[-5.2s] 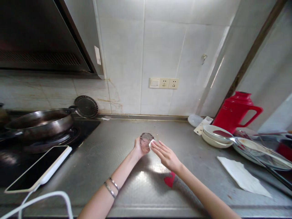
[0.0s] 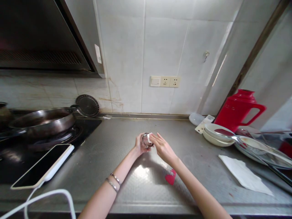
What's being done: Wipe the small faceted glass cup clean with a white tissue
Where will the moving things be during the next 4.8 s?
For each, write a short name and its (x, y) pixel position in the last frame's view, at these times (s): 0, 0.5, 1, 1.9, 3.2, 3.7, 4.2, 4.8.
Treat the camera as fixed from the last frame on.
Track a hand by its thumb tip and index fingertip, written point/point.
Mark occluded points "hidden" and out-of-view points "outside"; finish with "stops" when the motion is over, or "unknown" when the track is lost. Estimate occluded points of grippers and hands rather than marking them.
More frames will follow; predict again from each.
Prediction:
small faceted glass cup: (146, 141) (145, 140) (145, 140) (146, 139) (145, 144) (143, 141) (141, 137) (145, 137)
small folded white tissue: (149, 137) (150, 139) (150, 139) (153, 139) hidden (141, 140) (144, 137) (151, 131)
left hand: (144, 133)/(150, 136) (143, 132)/(149, 135) (142, 132)/(150, 135) (141, 130)/(147, 137) (145, 135)/(148, 141) unknown
right hand: (158, 145)/(147, 138) (159, 147)/(148, 140) (158, 147)/(148, 140) (152, 134)/(149, 137) (147, 138)/(142, 135) (144, 143)/(138, 137) (148, 142)/(141, 134) (152, 133)/(148, 129)

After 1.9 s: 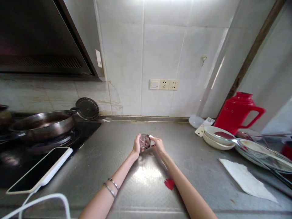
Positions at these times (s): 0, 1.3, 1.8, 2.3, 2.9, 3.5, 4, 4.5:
small folded white tissue: (152, 142) hidden (140, 143) (142, 141) (150, 134) (141, 141) stops
right hand: (150, 137)/(148, 140) (145, 141)/(140, 138) (143, 146)/(136, 140) (146, 145)/(140, 137) (151, 136)/(147, 132) (144, 145)/(138, 138) stops

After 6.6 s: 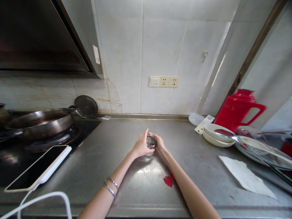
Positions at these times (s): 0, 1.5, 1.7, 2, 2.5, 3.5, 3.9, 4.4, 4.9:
small faceted glass cup: (151, 142) (150, 140) (151, 142) (151, 139) (147, 136) (153, 138) (151, 138) (154, 140) (151, 139)
right hand: (152, 134)/(148, 134) (153, 133)/(149, 132) (153, 134)/(149, 133) (155, 132)/(150, 132) (154, 132)/(150, 131) (158, 129)/(152, 130) (156, 131)/(151, 130) (157, 133)/(153, 130) (155, 133)/(150, 132)

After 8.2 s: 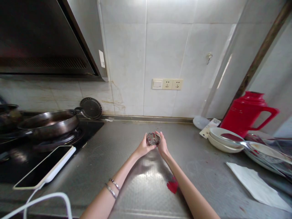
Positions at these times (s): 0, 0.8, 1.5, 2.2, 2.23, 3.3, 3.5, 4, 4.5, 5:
left hand: (157, 147)/(150, 132) (157, 145)/(148, 138) (159, 151)/(153, 137) (155, 143)/(147, 138) (154, 143)/(147, 138) (159, 147)/(153, 139) (159, 148)/(152, 139) (157, 144)/(147, 134) (158, 144)/(151, 133) (156, 144)/(148, 135)

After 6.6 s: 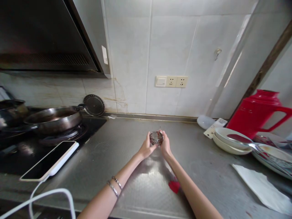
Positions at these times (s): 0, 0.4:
left hand: (159, 145)/(153, 131) (162, 149)/(158, 135)

